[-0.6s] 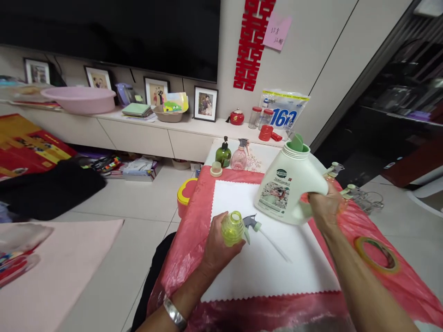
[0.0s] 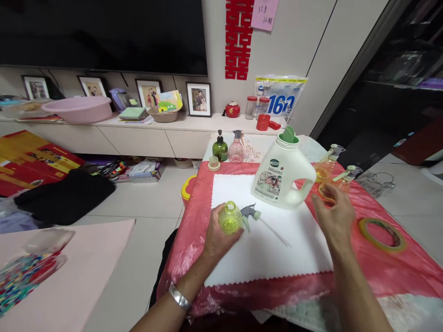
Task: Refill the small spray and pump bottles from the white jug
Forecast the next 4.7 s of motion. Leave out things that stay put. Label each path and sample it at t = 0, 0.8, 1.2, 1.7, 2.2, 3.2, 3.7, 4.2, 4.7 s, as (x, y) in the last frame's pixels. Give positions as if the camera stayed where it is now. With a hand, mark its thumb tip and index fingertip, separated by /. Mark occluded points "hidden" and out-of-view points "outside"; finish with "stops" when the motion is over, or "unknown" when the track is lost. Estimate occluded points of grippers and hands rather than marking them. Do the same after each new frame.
yellow-green spray bottle body: (230, 219) (231, 218) (231, 219) (231, 218) (231, 220) (228, 223) (230, 230) (231, 226) (230, 224)
grey spray head with green trigger: (250, 213) (260, 206) (307, 190) (253, 187) (236, 200) (234, 205) (232, 205) stops
left hand: (239, 229)/(225, 205) (240, 229)/(225, 205) (240, 229)/(225, 206) (240, 229)/(226, 205) (241, 226)/(226, 204) (229, 235)/(227, 206) (224, 213)/(226, 204) (225, 211)/(225, 205) (228, 212)/(226, 205)
right hand: (311, 194)/(319, 185) (264, 210)/(266, 208) (287, 188)/(290, 178) (243, 190)/(241, 180) (232, 206)/(227, 198) (233, 210)/(227, 199) (231, 211)/(227, 202) (236, 210)/(227, 202) (235, 210)/(227, 201)

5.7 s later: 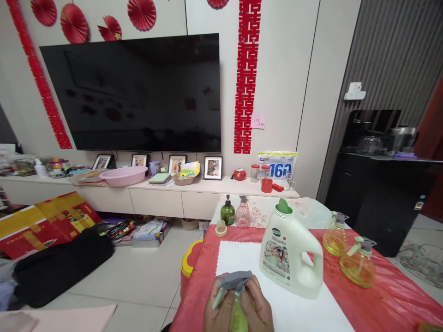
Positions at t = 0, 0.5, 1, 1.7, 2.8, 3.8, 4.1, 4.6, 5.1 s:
left hand: (232, 287)/(234, 279) (231, 289)/(231, 281) (233, 291)/(233, 282) (232, 290)/(233, 283) (232, 289)/(233, 283) (231, 288)/(232, 283) (231, 287)/(232, 284) (231, 289)/(233, 285) (237, 331)/(229, 290)
right hand: (243, 290)/(233, 282) (239, 296)/(233, 282) (241, 294)/(233, 282) (237, 296)/(235, 280) (241, 292)/(233, 281) (239, 294)/(234, 278) (235, 294)/(234, 281) (236, 293)/(232, 283) (231, 313)/(232, 284)

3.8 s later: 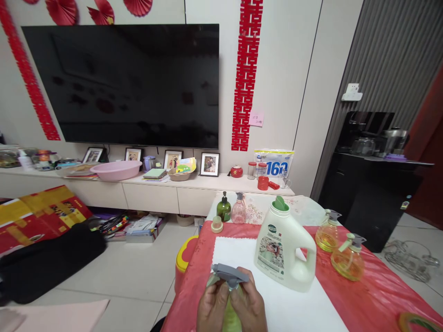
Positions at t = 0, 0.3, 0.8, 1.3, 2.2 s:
yellow-green spray bottle body: (231, 312) (231, 312) (230, 313) (230, 303) (317, 323)
grey spray head with green trigger: (229, 275) (230, 274) (229, 275) (228, 272) (337, 293)
left hand: (226, 283)/(228, 278) (227, 282)/(228, 279) (227, 284)/(228, 280) (232, 324)/(224, 284) outside/(244, 309)
right hand: (235, 289)/(230, 273) (231, 289)/(229, 276) (231, 288)/(228, 278) (226, 306)/(227, 278) (308, 324)/(323, 291)

